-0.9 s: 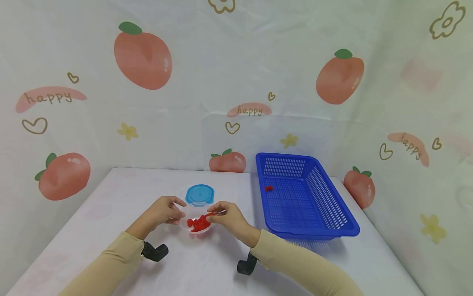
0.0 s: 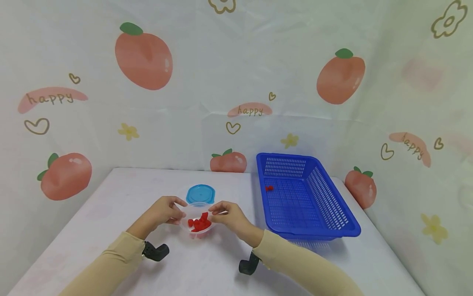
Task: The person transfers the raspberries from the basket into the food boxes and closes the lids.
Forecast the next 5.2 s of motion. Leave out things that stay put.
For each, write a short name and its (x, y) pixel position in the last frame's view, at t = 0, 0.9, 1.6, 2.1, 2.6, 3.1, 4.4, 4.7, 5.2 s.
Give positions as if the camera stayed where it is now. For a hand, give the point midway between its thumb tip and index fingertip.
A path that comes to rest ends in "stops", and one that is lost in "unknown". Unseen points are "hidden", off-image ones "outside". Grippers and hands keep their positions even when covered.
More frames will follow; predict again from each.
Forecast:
red raspberry: (271, 188) (271, 188) (271, 188) (271, 188) (271, 188) (271, 189) (274, 162) (271, 154) (247, 164)
right hand: (206, 216) (272, 154) (275, 170) (272, 183) (272, 186) (270, 193) (271, 163) (270, 156) (246, 166)

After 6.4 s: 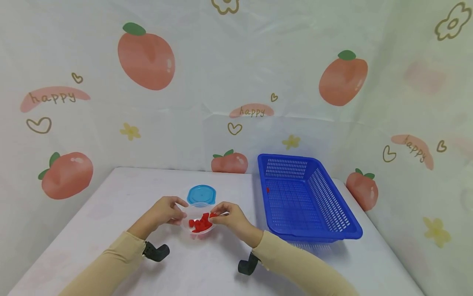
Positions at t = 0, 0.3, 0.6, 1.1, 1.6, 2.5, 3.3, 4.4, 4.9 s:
red raspberry: (268, 191) (268, 191) (268, 191) (268, 191) (268, 191) (268, 191) (269, 190) (271, 180) (266, 165)
right hand: (207, 217) (207, 218) (207, 219) (209, 218) (231, 195) (271, 174) (267, 190) (268, 184) (264, 167)

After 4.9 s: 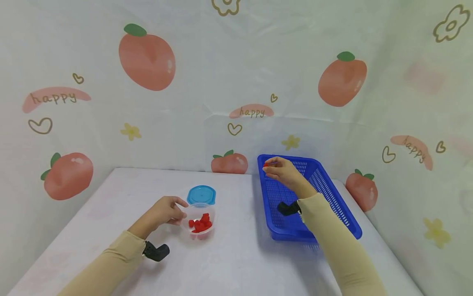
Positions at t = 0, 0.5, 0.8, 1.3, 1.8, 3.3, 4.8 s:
red raspberry: (266, 165) (241, 176) (224, 193) (215, 211) (213, 214) (208, 219) hidden
left hand: (183, 213) (183, 213) (184, 213) (184, 213) (183, 212) (183, 213) (182, 178)
right hand: (263, 167) (236, 179) (220, 195) (210, 214) (208, 218) (207, 217) (222, 176)

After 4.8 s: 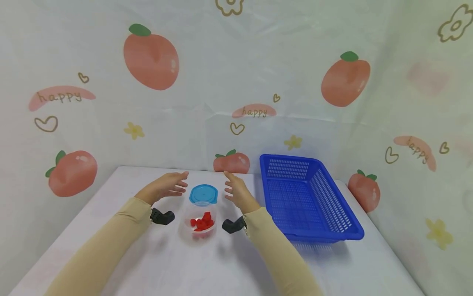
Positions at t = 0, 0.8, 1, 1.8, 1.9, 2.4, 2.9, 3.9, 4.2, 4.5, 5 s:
round blue plastic lid: (204, 195) (204, 195) (203, 194) (203, 188) (203, 187) (202, 179) (200, 180) (200, 185) (200, 187) (200, 191) (201, 202)
left hand: (184, 176) (188, 184) (187, 183) (185, 185) (186, 185) (186, 177) (183, 177) (181, 186) (180, 186) (180, 190) (182, 198)
right hand: (224, 175) (218, 183) (218, 184) (217, 184) (216, 183) (213, 177) (212, 179) (212, 186) (212, 187) (212, 190) (213, 200)

